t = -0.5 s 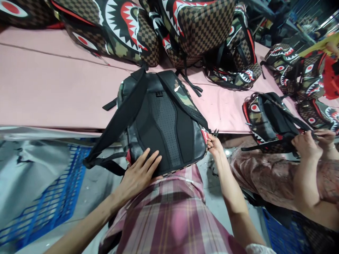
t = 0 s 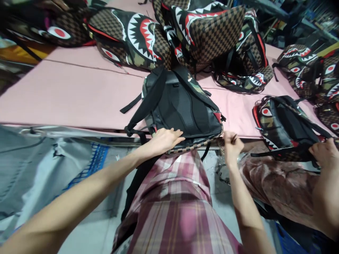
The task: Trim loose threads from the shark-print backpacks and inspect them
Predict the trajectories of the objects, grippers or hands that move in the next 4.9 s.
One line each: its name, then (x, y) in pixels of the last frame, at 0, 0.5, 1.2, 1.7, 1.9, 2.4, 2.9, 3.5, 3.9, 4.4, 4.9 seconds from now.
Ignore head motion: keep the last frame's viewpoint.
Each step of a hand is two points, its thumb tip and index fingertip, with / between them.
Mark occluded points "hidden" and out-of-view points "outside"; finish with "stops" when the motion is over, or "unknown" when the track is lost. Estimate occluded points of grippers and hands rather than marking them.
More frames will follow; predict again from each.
shark-print backpack with black padded back: (183, 110) (183, 108) (170, 117) (169, 116) (167, 117) (167, 117) (164, 128) (165, 126) (168, 124) (163, 122) (166, 122)
small black thread snips: (233, 138) (181, 149) (215, 148) (212, 143) (211, 142) (212, 142) (212, 145) (215, 141) (213, 146) (166, 164) (180, 165)
right hand: (222, 133)/(219, 134) (179, 149)/(174, 146) (209, 146)/(210, 146) (205, 141)/(207, 142) (204, 140)/(206, 141) (204, 141)/(207, 141) (206, 143)/(209, 145) (209, 141)/(210, 141) (205, 146)/(212, 137) (164, 168)/(166, 161) (173, 166)/(178, 161)

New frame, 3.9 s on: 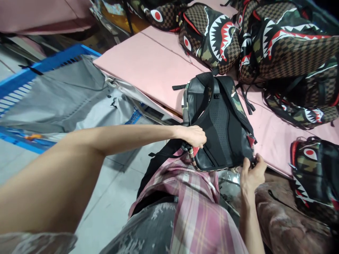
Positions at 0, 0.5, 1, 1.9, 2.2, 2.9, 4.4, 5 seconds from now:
shark-print backpack with black padded back: (218, 123) (216, 120) (220, 121) (228, 123) (229, 122) (229, 123) (230, 125) (229, 126)
small black thread snips: (253, 162) (204, 157) (218, 164) (221, 173) (221, 173) (222, 173) (226, 174) (239, 179)
left hand: (199, 147)/(196, 147) (201, 147)/(199, 147) (209, 149)/(208, 148) (225, 157)/(220, 154) (224, 157)/(220, 155) (226, 157)/(221, 154) (229, 162)/(225, 158) (230, 158)/(223, 156)
right hand: (246, 158)/(254, 153) (202, 159)/(203, 154) (212, 161)/(214, 159) (224, 175)/(222, 174) (224, 175)/(222, 174) (223, 178)/(222, 175) (229, 179)/(226, 178) (239, 178)/(233, 177)

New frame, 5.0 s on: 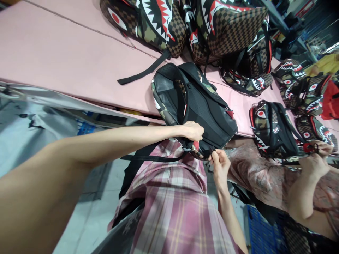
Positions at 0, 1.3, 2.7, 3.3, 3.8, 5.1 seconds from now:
small black thread snips: (213, 153) (204, 152) (204, 152) (206, 150) (203, 150) hidden
right hand: (213, 152)/(209, 154) (206, 153)/(205, 153) (206, 154)/(205, 154) (208, 152)/(207, 152) (205, 151)/(203, 151) (205, 150)/(203, 146)

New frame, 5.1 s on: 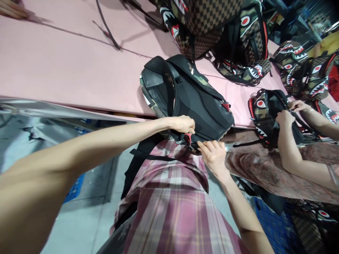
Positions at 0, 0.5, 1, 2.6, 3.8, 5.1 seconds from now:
shark-print backpack with black padded back: (187, 101) (188, 100) (187, 100) (187, 105) (170, 114) (164, 114)
small black thread snips: hidden hidden hidden (213, 144) (202, 135) (137, 101)
right hand: (200, 147)/(198, 143) (201, 148)/(199, 143) (199, 149)/(197, 144) (208, 144)/(209, 140) (201, 136)/(199, 132) (137, 101)/(138, 100)

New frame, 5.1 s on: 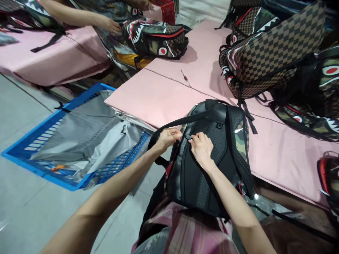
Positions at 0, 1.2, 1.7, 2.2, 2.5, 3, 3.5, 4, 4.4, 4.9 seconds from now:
shark-print backpack with black padded back: (208, 158) hidden (207, 157) (207, 154) (209, 156) (211, 156) (220, 154) (217, 153) (217, 151) (214, 154)
small black thread snips: (190, 139) (216, 143) (247, 152) (265, 155) (237, 144) (297, 119) (229, 168) (256, 136) (247, 133) (286, 152)
right hand: (190, 140)/(191, 137) (218, 146)/(220, 143) (246, 153)/(244, 148) (255, 153)/(253, 152) (238, 143)/(232, 140) (282, 122)/(272, 123) (226, 169)/(219, 159) (252, 137)/(255, 132) (245, 131)/(244, 130) (269, 145)/(265, 146)

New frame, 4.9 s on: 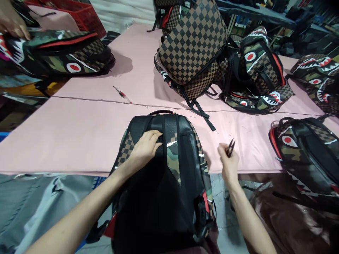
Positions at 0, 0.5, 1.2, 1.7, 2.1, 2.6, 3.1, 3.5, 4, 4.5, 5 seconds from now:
shark-print backpack with black padded back: (160, 183) (157, 196) (159, 199) (160, 197) (164, 193) (164, 189) (163, 188) (163, 186) (165, 186) (166, 186) (168, 185)
small black thread snips: (231, 148) (170, 173) (177, 152) (182, 172) (184, 155) (178, 145) (177, 145) (177, 144) (177, 143) (178, 139) (180, 139)
left hand: (160, 139)/(164, 135) (162, 148)/(160, 144) (165, 143)/(156, 147) (170, 146)/(166, 143) (169, 155)/(167, 149) (172, 154)/(168, 150) (172, 153)/(168, 150) (171, 152)/(168, 150) (172, 152)/(168, 149) (173, 151)/(171, 143) (172, 147)/(172, 148)
right hand: (214, 148)/(214, 148) (166, 172)/(159, 169) (172, 157)/(176, 152) (181, 170)/(181, 171) (178, 160)/(178, 148) (178, 147)/(181, 145) (177, 146)/(178, 144) (177, 146)/(179, 143) (175, 145)/(177, 143) (176, 140)/(176, 137) (179, 140)/(179, 137)

